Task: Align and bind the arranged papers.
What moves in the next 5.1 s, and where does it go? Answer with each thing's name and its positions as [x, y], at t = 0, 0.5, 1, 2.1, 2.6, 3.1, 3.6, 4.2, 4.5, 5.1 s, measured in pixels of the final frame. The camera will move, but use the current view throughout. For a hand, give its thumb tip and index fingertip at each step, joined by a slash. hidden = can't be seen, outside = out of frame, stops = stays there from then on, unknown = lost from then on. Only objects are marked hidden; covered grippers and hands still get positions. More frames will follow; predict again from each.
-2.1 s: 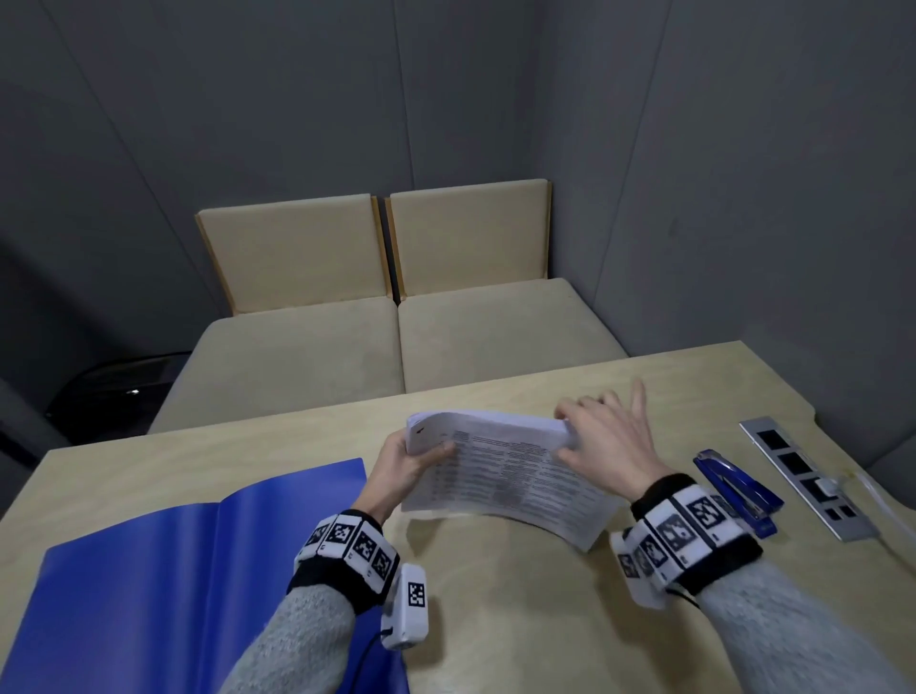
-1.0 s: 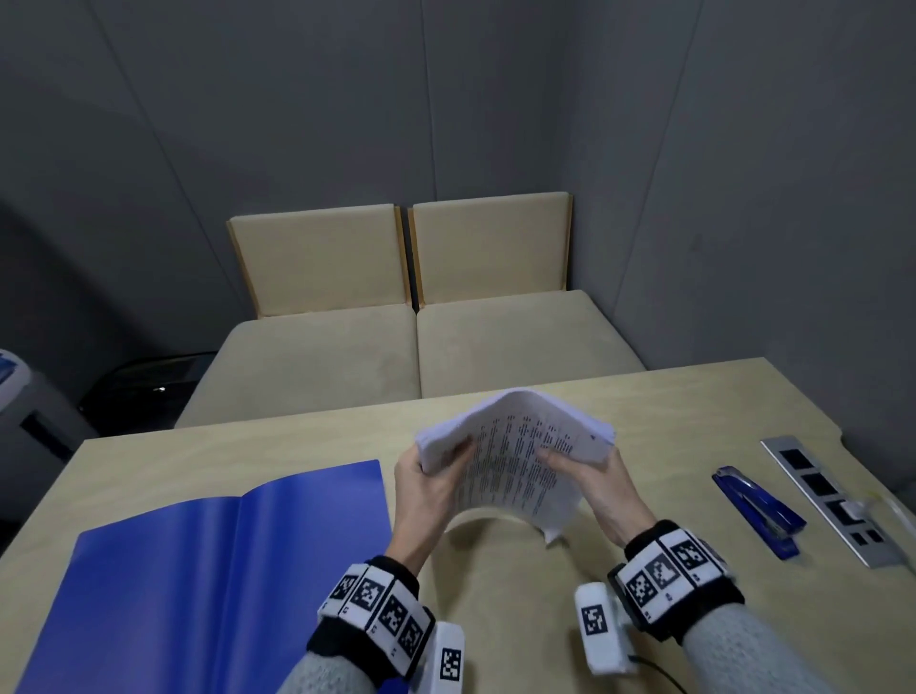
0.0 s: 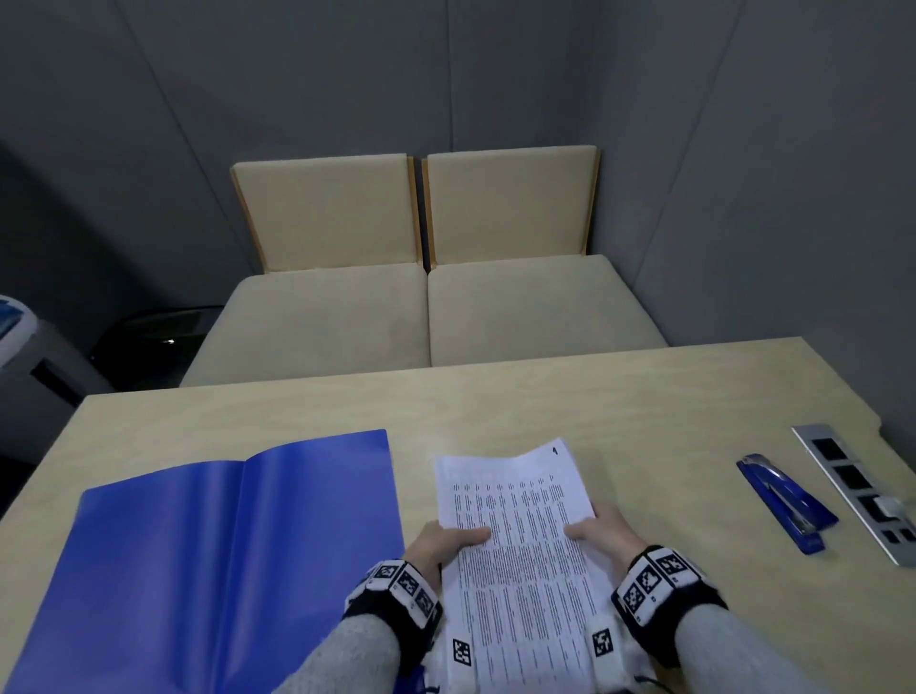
stack of printed papers: [521, 565] [528, 564] [540, 570] [536, 582] [534, 586] [532, 574] [530, 572] [526, 568] stops
blue stapler: [787, 502] [787, 502] [752, 468] [482, 443] [493, 431] [466, 418] [448, 415] [446, 413] [436, 412] [437, 409]
left hand: [498, 522]/[448, 526] [459, 474]/[445, 476] [463, 474]/[456, 476] [467, 468]/[466, 470] [457, 469]/[457, 476] [455, 462]/[455, 469] [455, 460]/[446, 469] [446, 468]/[444, 474] [442, 480]/[440, 480] [465, 468]/[449, 460]
right hand: [568, 535]/[563, 517] [572, 519]/[572, 515] [751, 502]/[767, 484] [483, 464]/[483, 445] [475, 421]/[487, 422] [455, 393]/[470, 406] [432, 408]/[452, 420] [431, 407]/[450, 422] stops

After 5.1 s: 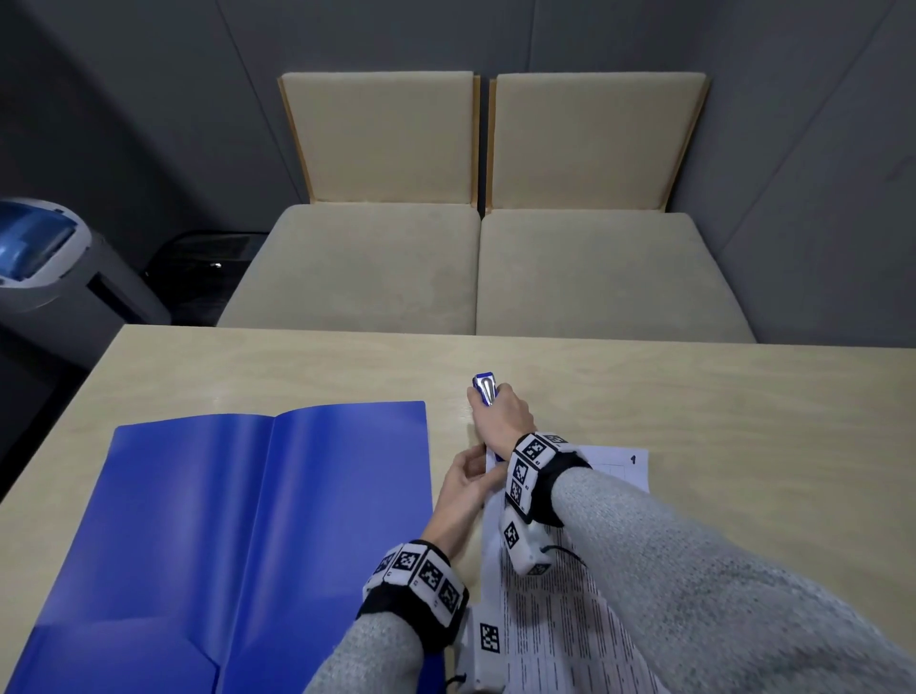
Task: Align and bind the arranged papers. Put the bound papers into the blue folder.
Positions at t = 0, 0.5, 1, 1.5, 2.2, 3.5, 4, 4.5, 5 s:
stack of printed papers: [565, 594] [567, 593] [564, 590] [583, 581] [438, 527] [490, 472] [511, 424] [423, 415] [405, 448]
blue stapler: [487, 393] [487, 392] [518, 385] [715, 498] [753, 559] stops
blue pocket folder: [246, 555] [246, 555] [246, 555] [246, 555] [246, 555] [246, 555] [263, 568] [312, 504] [301, 521]
left hand: [511, 466]/[493, 451] [505, 463]/[500, 458] [508, 480]/[473, 445] [512, 494]/[491, 469] [359, 436]/[354, 432] outside/[354, 582] [348, 628]/[379, 588] [358, 617]/[394, 586] [394, 572]/[402, 568]
right hand: [473, 386]/[489, 402] [473, 397]/[487, 403] [507, 356]/[510, 371] [704, 513]/[729, 500] [518, 551]/[495, 520] [520, 538]/[533, 521] [511, 490]/[508, 475] [445, 478]/[451, 443] [443, 502]/[443, 468]

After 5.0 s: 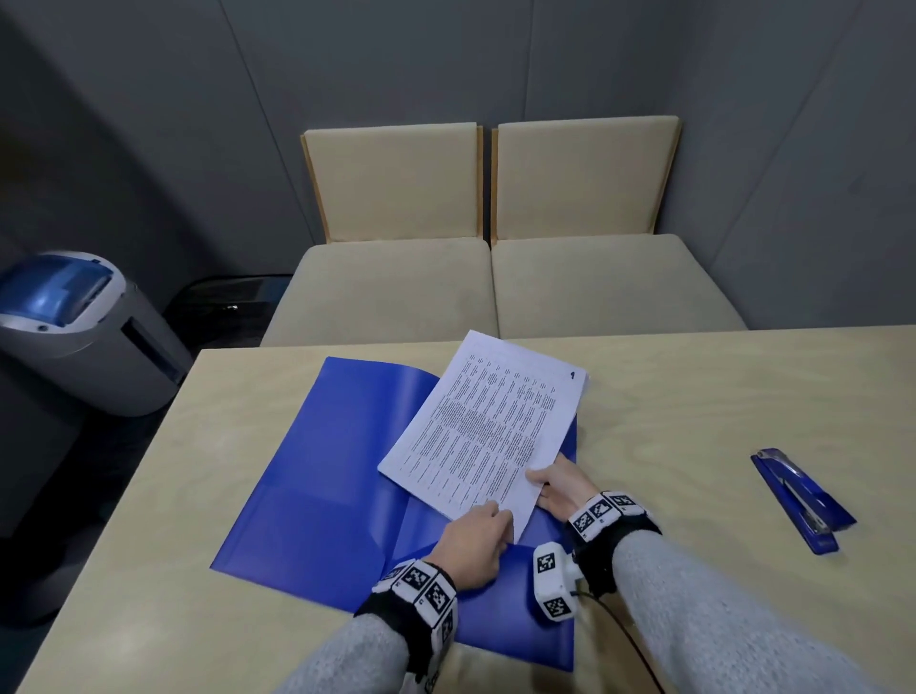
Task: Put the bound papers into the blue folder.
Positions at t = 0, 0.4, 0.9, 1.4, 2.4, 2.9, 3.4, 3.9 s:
stack of printed papers: [487, 432] [476, 448] [477, 479] [484, 485] [493, 476] [484, 474] [490, 479] [490, 479]
blue pocket folder: [401, 504] [396, 525] [400, 502] [409, 501] [409, 501] [409, 501] [406, 511] [451, 546]
left hand: [497, 536]/[503, 533] [498, 545]/[506, 543] [532, 594]/[526, 526] [517, 651]/[520, 551] [428, 503]/[423, 494] [425, 504]/[413, 495] [251, 544]/[215, 569] [355, 459]/[397, 480]
right hand: [526, 477]/[521, 448] [524, 497]/[511, 469] [548, 502]/[541, 498] [561, 490]/[564, 487] [569, 495]/[568, 467] [566, 499]/[555, 465] [561, 504]/[566, 481] [581, 500]/[569, 519]

